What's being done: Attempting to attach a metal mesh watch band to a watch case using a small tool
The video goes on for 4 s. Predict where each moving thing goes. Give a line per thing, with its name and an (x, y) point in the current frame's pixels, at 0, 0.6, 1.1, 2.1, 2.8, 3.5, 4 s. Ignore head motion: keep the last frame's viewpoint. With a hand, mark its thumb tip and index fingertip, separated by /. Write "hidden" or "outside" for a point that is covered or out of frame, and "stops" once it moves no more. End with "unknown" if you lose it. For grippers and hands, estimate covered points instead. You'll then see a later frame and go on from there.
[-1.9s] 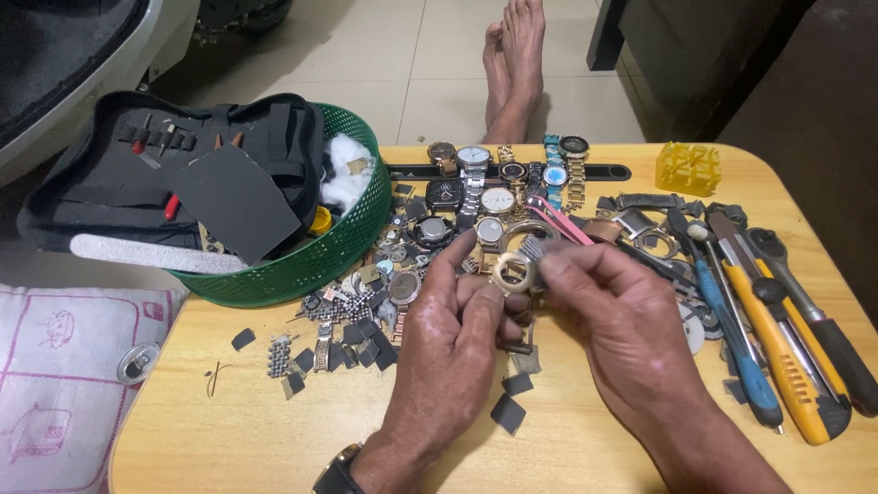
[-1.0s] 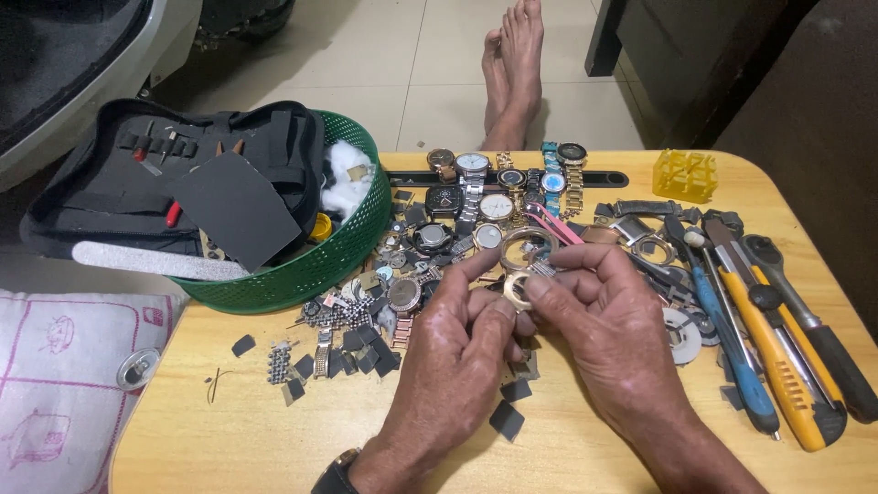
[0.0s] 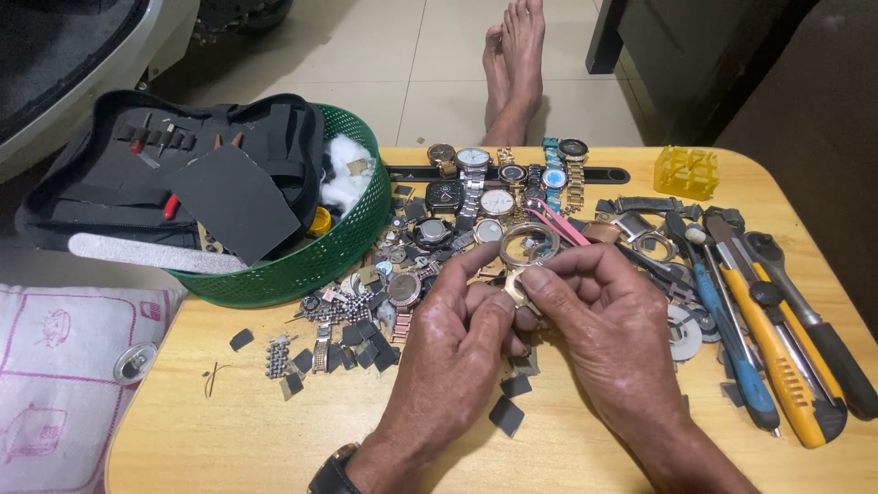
gold watch case with silver metal band: (523, 287) (526, 288) (527, 289) (531, 297) (531, 296) (534, 297) (537, 301)
left hand: (504, 301)/(492, 242) (509, 306)/(502, 249) (511, 302)/(524, 276) (512, 308)/(531, 286) (512, 307)/(528, 280) (514, 308)/(530, 282) (517, 310)/(536, 292)
right hand: (538, 283)/(541, 270) (538, 290)/(544, 265) (551, 279)/(551, 260) (545, 285)/(548, 254) (548, 282)/(554, 244) (552, 277)/(556, 249) (559, 266)/(563, 249)

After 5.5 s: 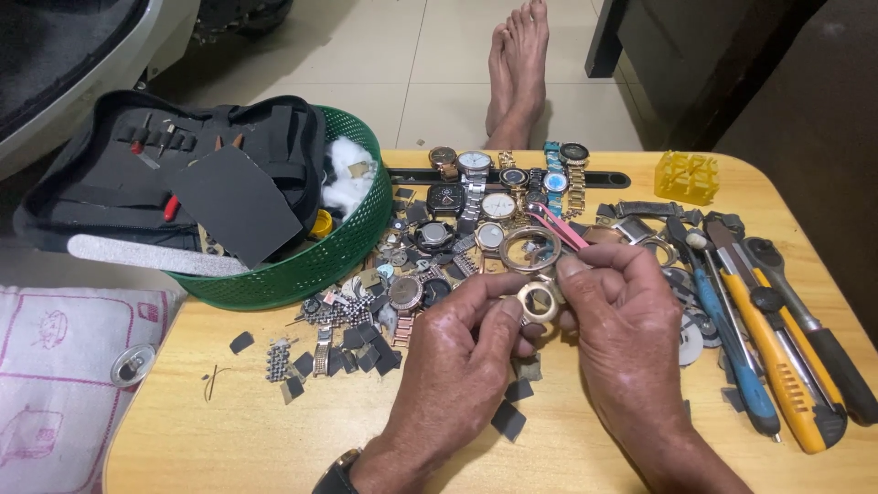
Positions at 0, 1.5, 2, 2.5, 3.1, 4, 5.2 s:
left hand: (517, 312)/(532, 288) (515, 311)/(498, 246) (514, 314)/(495, 247) (503, 313)/(491, 250) (519, 331)/(498, 247) (500, 313)/(494, 251) (511, 312)/(500, 251)
right hand: (568, 273)/(578, 254) (542, 287)/(551, 252) (547, 287)/(548, 258) (540, 295)/(537, 260) (536, 296)/(531, 275) (521, 316)/(519, 278) (525, 296)/(527, 286)

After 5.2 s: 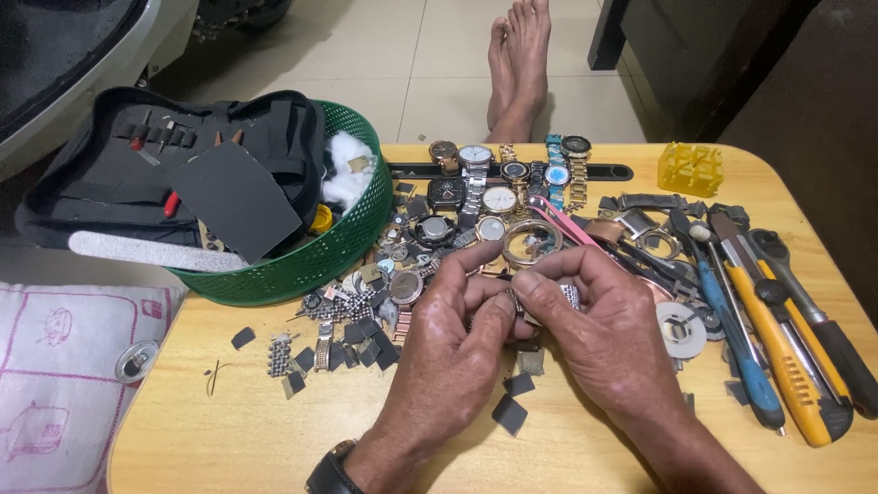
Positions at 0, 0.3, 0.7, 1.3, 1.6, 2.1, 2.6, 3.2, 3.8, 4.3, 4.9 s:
gold watch case with silver metal band: (524, 299) (527, 299) (530, 301) (525, 295) (523, 290) (527, 282) (535, 277) (541, 293) (539, 294) (515, 273) (545, 288)
small dark sandpaper piece: hidden hidden hidden (529, 289) (533, 284) (534, 285) (543, 274) (546, 286) (545, 291) (573, 285) (549, 286)
left hand: (510, 306)/(499, 245) (521, 313)/(504, 247) (535, 328)/(516, 258) (511, 307)/(522, 275) (507, 303)/(519, 261) (513, 310)/(515, 255) (516, 315)/(521, 264) (532, 319)/(522, 260) (528, 320)/(517, 254) (516, 299)/(508, 246) (535, 319)/(527, 246)
right hand: (525, 290)/(526, 280) (531, 285)/(527, 285) (540, 300)/(531, 281) (534, 322)/(520, 275) (538, 309)/(521, 274) (549, 290)/(535, 278) (563, 274)/(556, 245) (564, 278)/(562, 255) (563, 300)/(555, 272) (588, 281)/(590, 262) (572, 285)/(568, 267)

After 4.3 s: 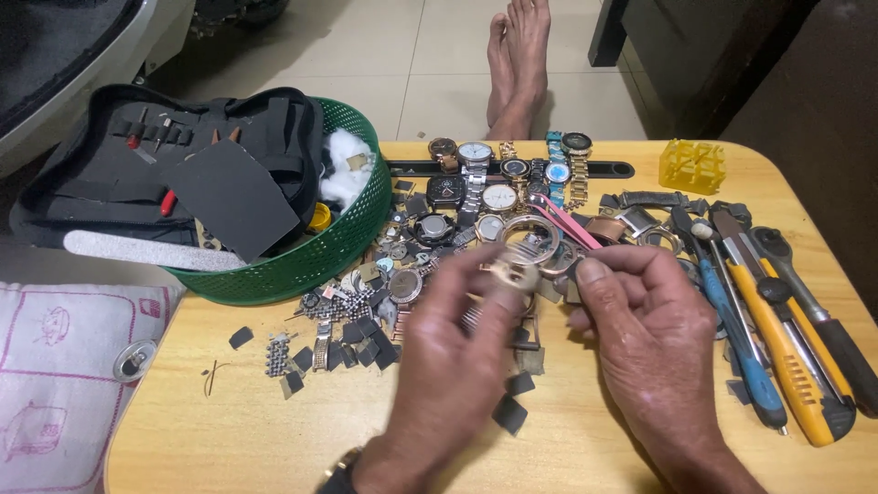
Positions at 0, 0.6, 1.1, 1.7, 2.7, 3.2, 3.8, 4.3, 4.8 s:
gold watch case with silver metal band: (514, 273) (544, 288) (534, 280) (540, 287) (548, 295) (528, 276) (493, 262) (489, 264) hidden
small dark sandpaper piece: (572, 285) (549, 287) (560, 285) (543, 286) (552, 290) (581, 283) hidden hidden hidden
square silver watch case: hidden hidden hidden hidden hidden (566, 282) (566, 282) (558, 258) (558, 258)
left hand: (515, 300)/(507, 246) (534, 319)/(526, 247) (523, 312)/(505, 243) (529, 315)/(531, 270) (534, 325)/(547, 283) (517, 301)/(519, 255) (488, 282)/(490, 242) (484, 284)/(490, 252) (484, 306)/(512, 293)
right hand: (587, 281)/(590, 261) (572, 285)/(568, 267) (556, 305)/(566, 259) (564, 297)/(564, 278) (569, 285)/(571, 268) (596, 282)/(608, 261) (609, 302)/(599, 295) (578, 278)/(586, 281) (581, 310)/(561, 316)

